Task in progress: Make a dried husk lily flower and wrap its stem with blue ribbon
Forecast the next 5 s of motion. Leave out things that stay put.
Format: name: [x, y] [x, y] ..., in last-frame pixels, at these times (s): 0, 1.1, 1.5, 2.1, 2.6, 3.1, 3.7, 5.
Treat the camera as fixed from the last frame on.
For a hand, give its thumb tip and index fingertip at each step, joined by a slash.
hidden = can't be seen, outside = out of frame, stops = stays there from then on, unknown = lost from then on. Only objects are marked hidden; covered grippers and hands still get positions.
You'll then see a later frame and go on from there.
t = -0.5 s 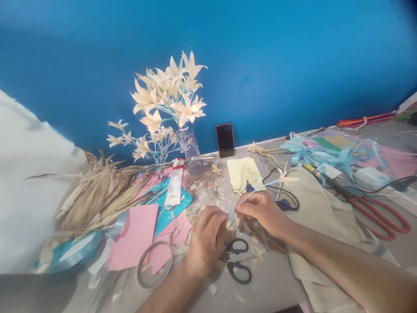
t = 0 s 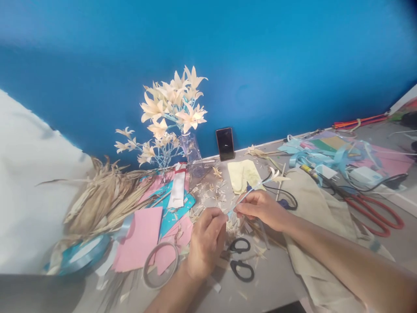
husk lily with blue ribbon-wrapped stem: [257, 186] [240, 182] [244, 190] [248, 188] [248, 184] [251, 184] [263, 190] [264, 196]
dark blue hot glue gun: [254, 194] [265, 209] [258, 207] [256, 209] [255, 201] [247, 203] stops
left hand: [220, 220]/[230, 221] [209, 210]/[217, 213] [213, 214]/[222, 217] [214, 214]/[222, 218] [213, 215]/[222, 219] [216, 218]/[224, 223] [232, 215]/[225, 221] [238, 226]/[230, 229]
right hand: [235, 208]/[236, 216] [270, 219]/[261, 213] [266, 220]/[261, 222] [264, 219]/[261, 223] [264, 206]/[258, 201] [234, 196]/[238, 203] [245, 205]/[243, 208] [243, 215]/[242, 220]

